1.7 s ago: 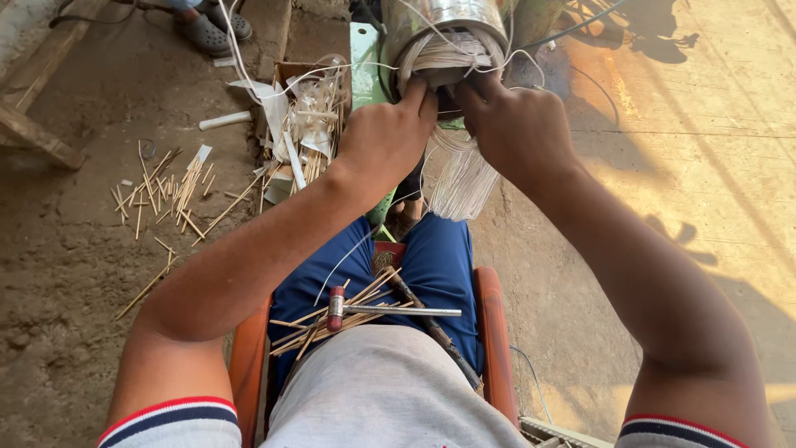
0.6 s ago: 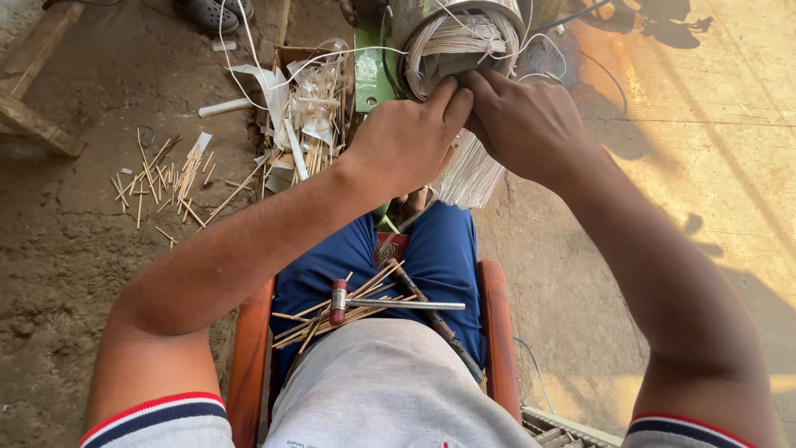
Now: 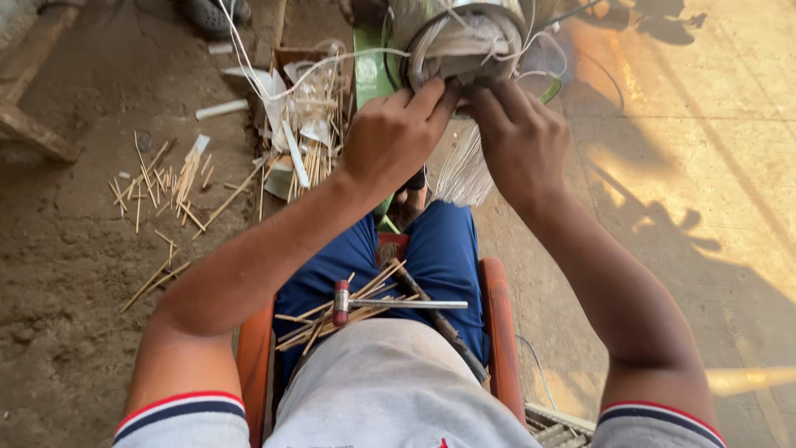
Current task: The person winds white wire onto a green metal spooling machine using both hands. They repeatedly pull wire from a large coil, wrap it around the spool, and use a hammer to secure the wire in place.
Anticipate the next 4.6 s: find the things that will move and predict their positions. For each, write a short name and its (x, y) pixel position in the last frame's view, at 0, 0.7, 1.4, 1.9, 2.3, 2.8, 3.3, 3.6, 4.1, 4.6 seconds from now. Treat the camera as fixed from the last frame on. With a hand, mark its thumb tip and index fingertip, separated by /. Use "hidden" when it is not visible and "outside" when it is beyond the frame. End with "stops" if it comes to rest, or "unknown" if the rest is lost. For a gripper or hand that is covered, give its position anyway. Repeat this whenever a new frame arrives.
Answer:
left hand: (431, 117)/(440, 103) (333, 30)/(343, 28) (368, 7)/outside (367, 13)/(374, 2) (368, 11)/(374, 1) (368, 13)/outside (367, 10)/outside (369, 10)/(379, 1) (369, 13)/(379, 4) (367, 14)/(376, 9)
right hand: (473, 110)/(471, 100) (484, 146)/(490, 126) (457, 135)/(464, 100) (410, 118)/(447, 61) (412, 114)/(452, 86) (433, 105)/(443, 74) (437, 97)/(437, 75) (436, 98)/(439, 77) (434, 97)/(438, 78) (433, 79)/(435, 71)

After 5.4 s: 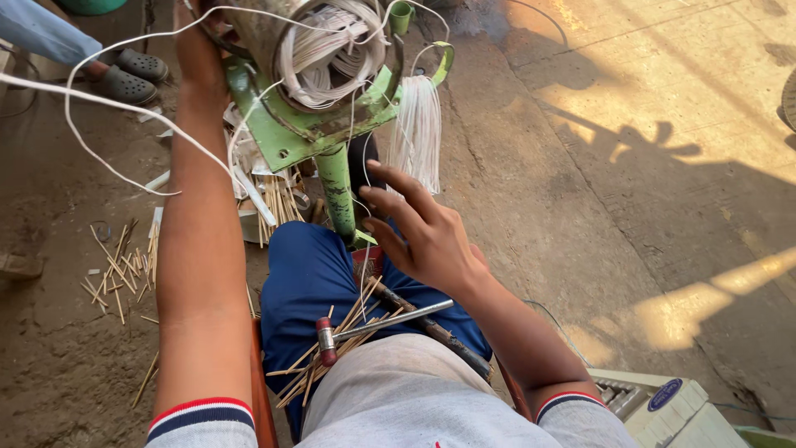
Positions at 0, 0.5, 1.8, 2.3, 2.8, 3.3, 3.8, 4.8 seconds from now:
metal motor stator with white windings: (317, 47) (265, 54) (331, 79) (314, 81) (298, 78) (298, 88) (303, 85) (314, 82)
left hand: outside (159, 81)/(156, 61) (327, 176)/(334, 125) (308, 175)/(314, 151) (270, 146)/(268, 115) (271, 157)/(290, 120) (274, 148)/(271, 141) (369, 159)/(322, 134)
right hand: (368, 221)/(366, 190) (410, 233)/(412, 217) (362, 175)/(360, 126) (328, 174)/(338, 140) (312, 129)/(309, 94) (303, 169)/(318, 115) (325, 159)/(307, 125) (391, 262)/(388, 253)

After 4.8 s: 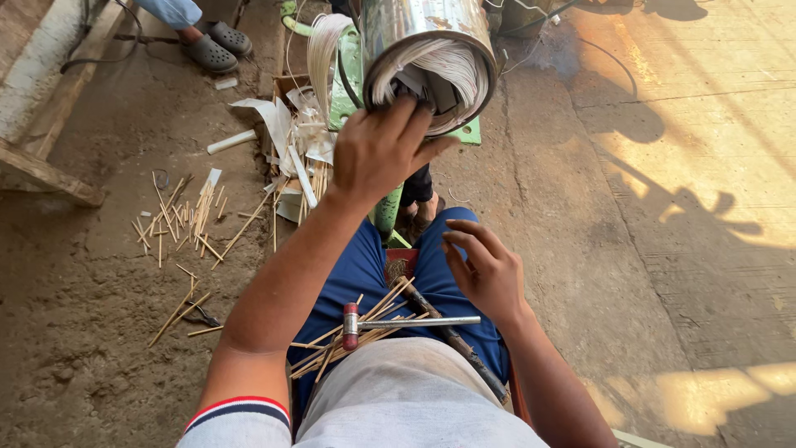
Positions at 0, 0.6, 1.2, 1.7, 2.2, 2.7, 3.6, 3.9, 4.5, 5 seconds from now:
metal motor stator with white windings: (429, 60) (406, 39) (415, 15) (411, 45) (421, 65) hidden hidden hidden hidden hidden
red-tipped mallet with metal handle: (369, 325) (369, 325) (369, 325) (369, 325) (369, 325) (369, 325) (366, 277) (361, 292) (382, 265) (362, 295)
bunch of thin bamboo sticks: (353, 332) (353, 332) (353, 332) (353, 332) (353, 332) (353, 332) (347, 313) (341, 315) (363, 306) (346, 325)
left hand: (457, 143)/(420, 110) outside (425, 185)/(413, 185) (421, 152)/(410, 110) (422, 142)/(421, 115) (349, 248)/(349, 237) (332, 322)/(326, 324) (336, 316)/(329, 315) (386, 297)/(376, 285) (367, 252)/(361, 246)
right hand: (448, 247)/(448, 237) (515, 219)/(516, 219) (458, 139)/(469, 82) (434, 147)/(431, 107) (440, 133)/(437, 117) (405, 262)/(405, 254) (393, 294)/(396, 282) (393, 302)/(395, 288) (419, 283)/(422, 273) (402, 311)/(403, 297)

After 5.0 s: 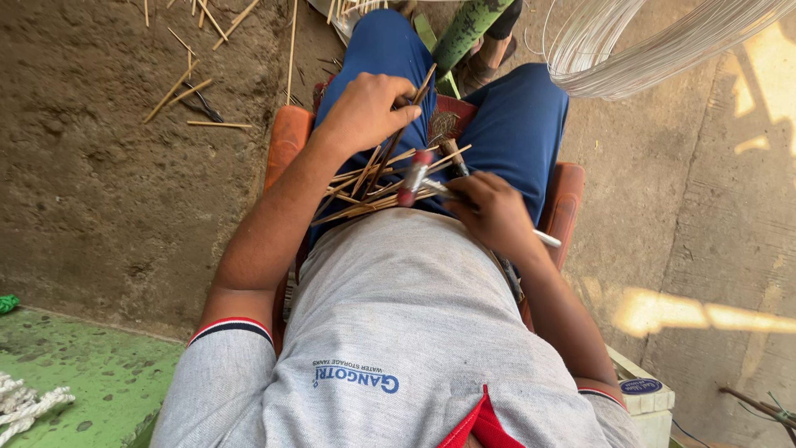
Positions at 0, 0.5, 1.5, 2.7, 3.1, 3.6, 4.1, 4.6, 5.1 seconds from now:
red-tipped mallet with metal handle: (429, 184) (417, 238) (417, 238) (417, 238) (417, 238) (417, 238) (417, 238) (423, 207) (688, 273)
thin dark stick: (404, 122) (407, 141) (792, 275) outside outside outside (793, 55) outside (765, 31)
left hand: (419, 113)/(411, 101) (423, 127)/(418, 114) (606, 108)/(665, 31) outside outside outside outside outside outside
right hand: (444, 203)/(450, 186) (419, 142)/(419, 138) (757, 247)/outside outside outside outside outside (469, 229)/(477, 215) (630, 253)/(639, 243)

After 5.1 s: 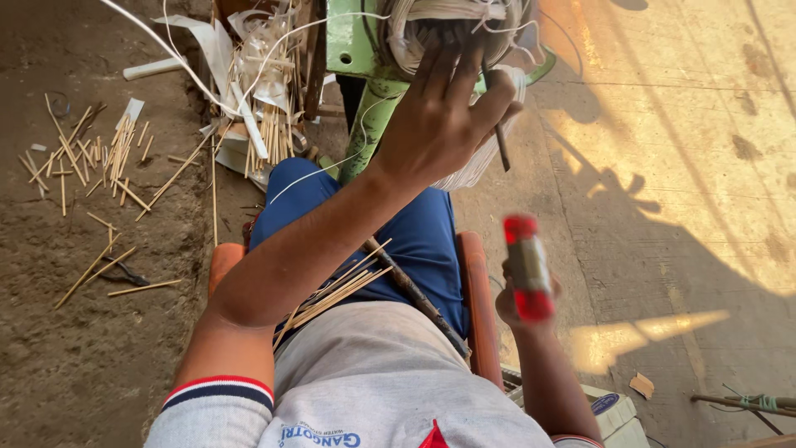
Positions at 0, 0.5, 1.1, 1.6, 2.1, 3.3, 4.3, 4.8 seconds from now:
red-tipped mallet with metal handle: (527, 269) (509, 221) (498, 164) (541, 228) (528, 221) (525, 212) (517, 175) (503, 166)
thin dark stick: (496, 122) (495, 121) (485, 122) (476, 123) (493, 70) hidden hidden hidden
left hand: (517, 110)/(497, 77) (509, 100)/(492, 74) (501, 89)/(491, 61) (476, 111)/(498, 73) (477, 94)/(475, 46) (465, 82)/(463, 42) (451, 88)/(444, 46) (442, 85)/(440, 45)
right hand: (513, 274)/(516, 265) (500, 240)/(502, 241) (506, 216)/(500, 219) (518, 232)/(514, 228) (512, 195)/(512, 192) (517, 166)/(513, 157) (518, 155)/(513, 155) (511, 140)/(510, 139)

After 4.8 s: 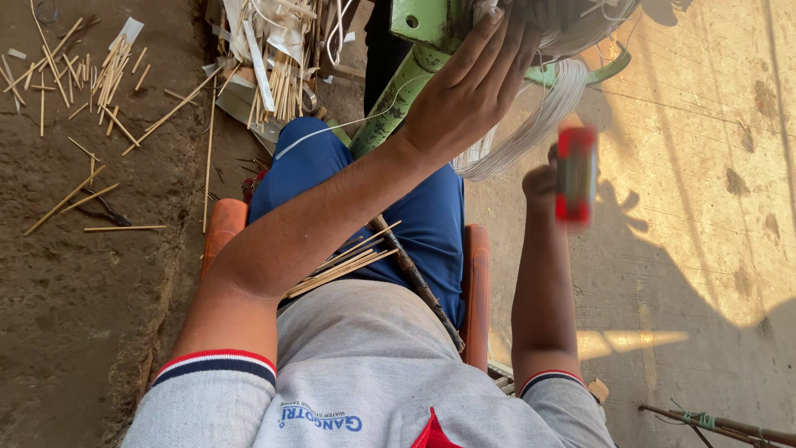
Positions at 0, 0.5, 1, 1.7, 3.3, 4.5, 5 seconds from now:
metal motor stator with white windings: (553, 19) (560, 13) (559, 12) (567, 15) hidden hidden (573, 97)
red-tipped mallet with metal handle: (575, 175) (588, 63) (609, 154) (634, 227) (424, 238) (430, 263) (512, 317)
thin dark stick: hidden hidden hidden hidden hidden (369, 220) (576, 258)
bunch of thin bamboo sticks: (345, 264) (345, 264) (345, 264) (345, 264) hidden (368, 246) (386, 287)
left hand: (509, 70)/(522, 24) (519, 73)/(528, 25) (517, 65)/(528, 22) (521, 69)/(532, 23) (541, 156)/(527, 125) (375, 229)/(367, 218) (410, 232)/(401, 201)
right hand: (560, 144)/(556, 142) (571, 127)/(563, 135) (582, 160)/(569, 158) (586, 224)/(572, 206) (424, 251)/(428, 238) (436, 262)/(442, 245) (572, 278)/(609, 291)

